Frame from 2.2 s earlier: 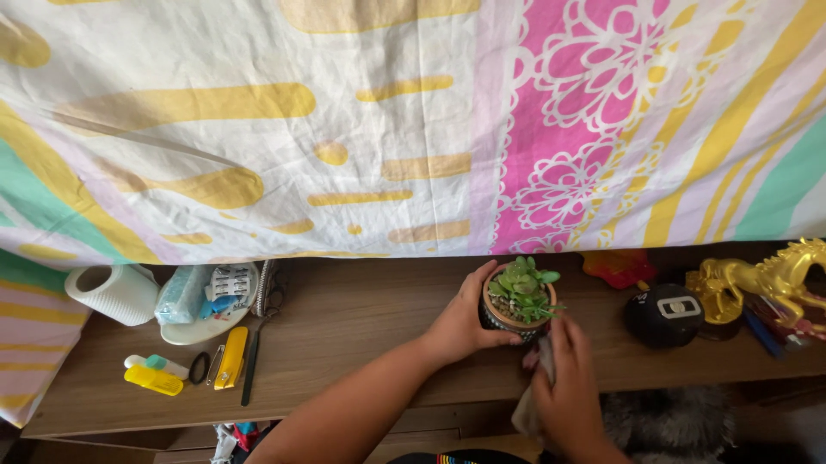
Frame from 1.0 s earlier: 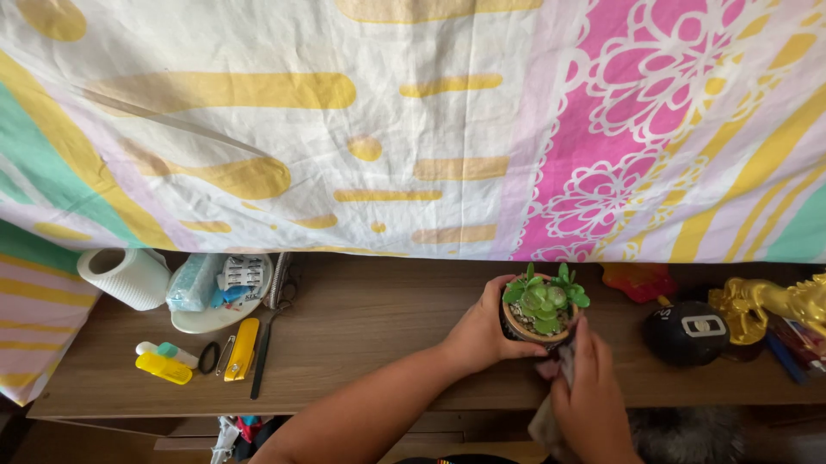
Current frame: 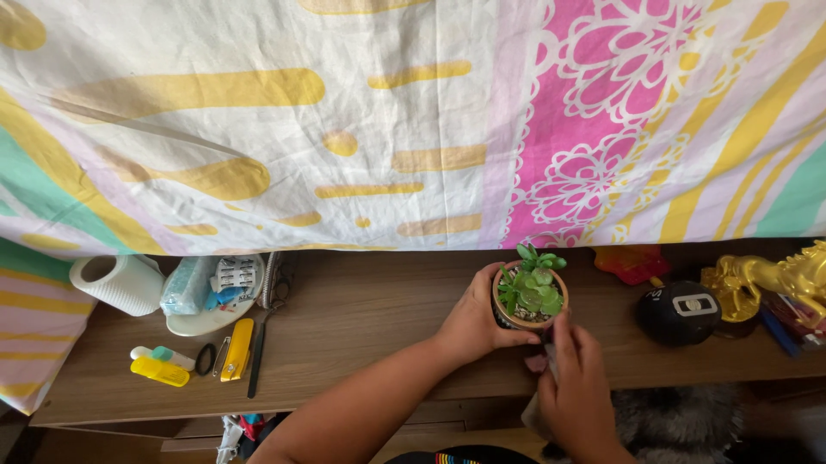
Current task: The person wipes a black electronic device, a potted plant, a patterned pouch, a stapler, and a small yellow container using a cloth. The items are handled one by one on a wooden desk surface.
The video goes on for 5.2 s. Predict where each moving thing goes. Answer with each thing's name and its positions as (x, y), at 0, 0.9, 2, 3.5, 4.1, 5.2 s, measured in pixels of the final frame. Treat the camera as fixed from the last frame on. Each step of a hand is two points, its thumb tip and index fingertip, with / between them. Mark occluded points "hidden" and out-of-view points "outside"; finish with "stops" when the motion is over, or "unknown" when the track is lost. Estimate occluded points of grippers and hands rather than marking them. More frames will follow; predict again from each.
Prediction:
small potted succulent in patterned pot: (529, 295) (532, 295) (539, 311) (505, 296) (540, 337) (619, 283)
pink, red and white cloth: (538, 380) (540, 344) (543, 399) (552, 365) (556, 403) (609, 394)
left hand: (532, 344)/(500, 264) (526, 334)/(510, 265) (543, 361)/(514, 265) (520, 336)/(474, 261) (545, 387)/(514, 285) (645, 323)/(585, 252)
right hand: (550, 373)/(560, 318) (534, 364)/(513, 327) (550, 369)/(573, 301) (540, 351)/(575, 289) (574, 326)/(554, 310) (620, 373)/(627, 348)

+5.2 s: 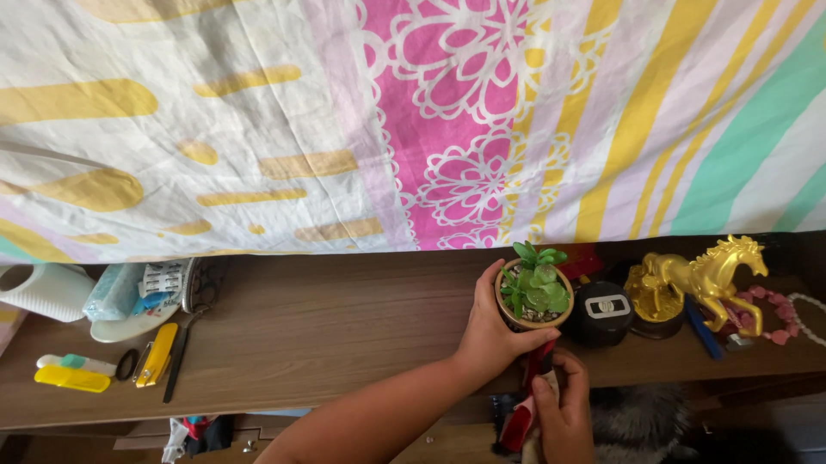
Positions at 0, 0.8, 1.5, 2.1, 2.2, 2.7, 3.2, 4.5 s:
pink, red and white cloth: (529, 406) (411, 384) (314, 309) (409, 311) (405, 309) (449, 323) (420, 363) (384, 285)
brown patterned zip pouch: (195, 285) (195, 285) (220, 267) (380, 282) (384, 281) (384, 303) (401, 291) (382, 297)
left hand: (551, 336)/(499, 263) (383, 350)/(372, 309) (241, 297)/(227, 270) (369, 287)/(375, 266) (371, 287)/(380, 265) (359, 284)/(369, 268) (369, 309)/(384, 282) (360, 275)/(384, 278)
right hand: (541, 385)/(552, 358) (411, 369)/(414, 329) (317, 336)/(317, 307) (413, 318)/(403, 281) (406, 318)/(401, 280) (452, 313)/(459, 286) (428, 324)/(434, 292) (387, 340)/(363, 298)

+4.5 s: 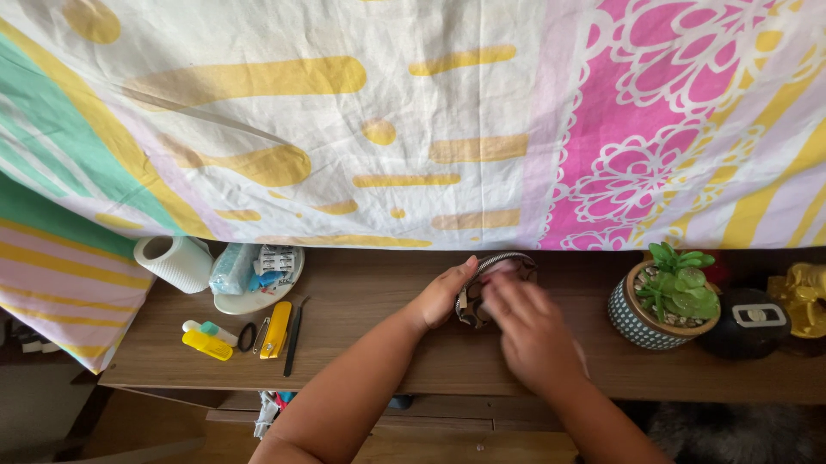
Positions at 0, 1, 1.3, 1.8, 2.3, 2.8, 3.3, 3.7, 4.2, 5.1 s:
pink, red and white cloth: (506, 273) (527, 271) (474, 291) (529, 294) (570, 308) (538, 285) (520, 280) (535, 267) (571, 363) (588, 351)
brown patterned zip pouch: (490, 286) (489, 288) (500, 276) (507, 276) (502, 278) (507, 284) (503, 277) (499, 278) (508, 266) (500, 271)
left hand: (470, 263)/(487, 268) (469, 259)/(491, 266) (467, 256)/(493, 266) (480, 279)/(499, 243) (488, 282)/(488, 277) (495, 283)/(515, 276) (487, 272)/(504, 263) (493, 276)/(509, 262) (487, 270)/(504, 254) (484, 266)/(501, 257)
right hand: (507, 329)/(486, 285) (532, 310)/(518, 263) (492, 345)/(463, 309) (511, 312)/(518, 273) (563, 302)/(589, 267) (542, 319)/(527, 282) (525, 323)/(509, 285) (517, 314)/(514, 272) (497, 344)/(475, 302) (514, 338)/(487, 294)

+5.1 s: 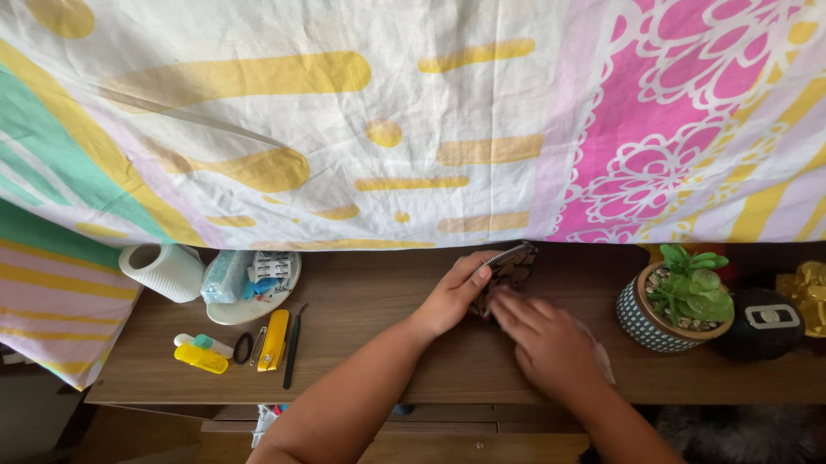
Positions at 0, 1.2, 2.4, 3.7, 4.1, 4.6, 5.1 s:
pink, red and white cloth: (598, 356) (602, 378) (568, 356) (597, 373) (480, 365) (322, 316) (337, 311)
brown patterned zip pouch: (506, 275) (529, 299) (538, 310) (608, 315) (598, 297) stops
left hand: (488, 269)/(505, 259) (509, 290)/(516, 278) (527, 364)/(528, 298) (599, 370)/(599, 331) (474, 379)/(476, 333) (299, 359)/(286, 330) (316, 383)/(305, 354)
right hand: (519, 342)/(492, 298) (520, 355)/(501, 315) (592, 388)/(580, 349) (607, 412)/(603, 378) (493, 390)/(484, 366) (344, 339)/(319, 314) (349, 327)/(337, 301)

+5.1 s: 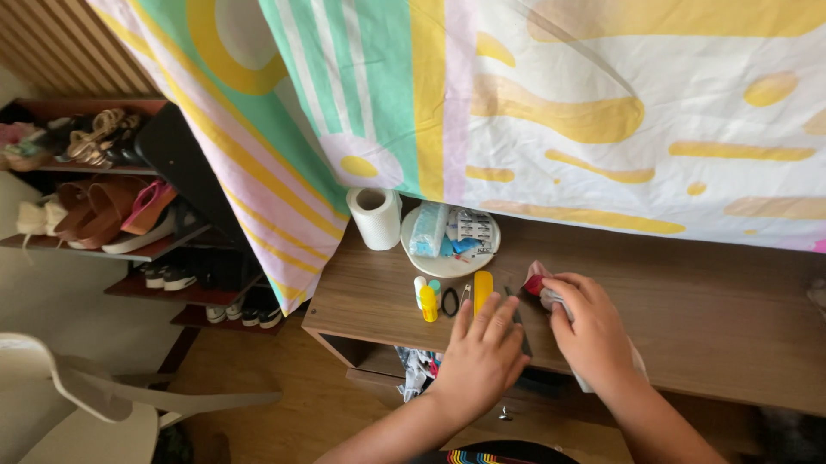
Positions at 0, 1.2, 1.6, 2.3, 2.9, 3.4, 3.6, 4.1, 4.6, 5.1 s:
pink, red and white cloth: (545, 290) (731, 345) (741, 337) (744, 350) (822, 339) (811, 328) (798, 327) (794, 331) (736, 325) (738, 347)
black tweezers: (519, 325) (710, 275) (684, 277) (712, 307) (749, 303) (713, 293) (713, 298) (742, 304) (709, 267) (732, 284)
left hand: (524, 357)/(516, 326) (723, 269)/(717, 277) (691, 245)/(695, 258) (728, 285)/(726, 296) (776, 329)/(770, 314) (744, 312)/(743, 301) (738, 316)/(739, 300) (748, 324)/(749, 309) (720, 287)/(724, 280) (761, 319)/(741, 292)
right hand: (556, 309)/(547, 281) (725, 321)/(722, 298) (754, 321)/(762, 291) (739, 305)/(737, 272) outside/(804, 262) outside/(805, 266) (822, 286)/(791, 261) outside/(778, 259) (751, 318)/(821, 266) (721, 316)/(762, 277)

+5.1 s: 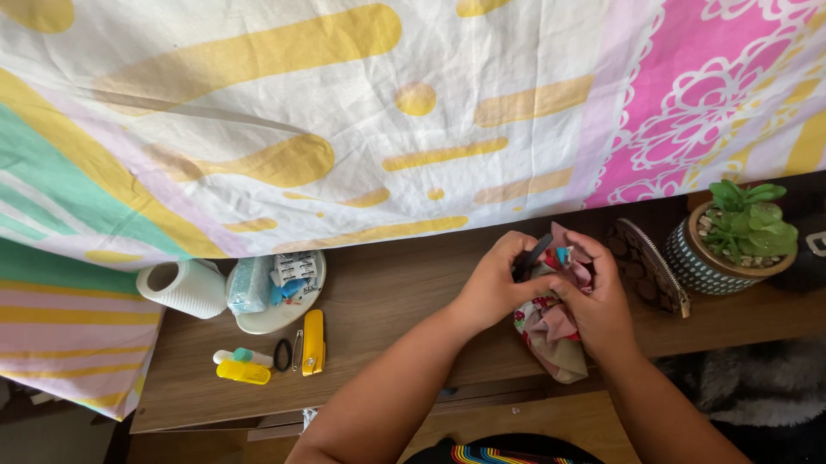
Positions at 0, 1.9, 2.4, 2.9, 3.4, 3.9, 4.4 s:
pink, red and white cloth: (554, 312) (612, 177) (534, 204) (612, 210) (599, 200) (530, 267) (526, 263)
black tweezers: (532, 255) (471, 228) (447, 232) (470, 230) (476, 231) (482, 233) (455, 227)
left hand: (559, 283)/(542, 260) (506, 229)/(499, 223) (437, 210)/(463, 180) (489, 240)/(499, 193) (464, 210)/(469, 203) (494, 240)/(517, 210) (472, 236)/(482, 215)
right hand: (539, 284)/(564, 236) (771, 124)/(760, 82) (556, 172)/(570, 172) (623, 51)/(596, 50) (676, 92)/(664, 82) (533, 230)/(522, 202) (555, 204)/(534, 190)

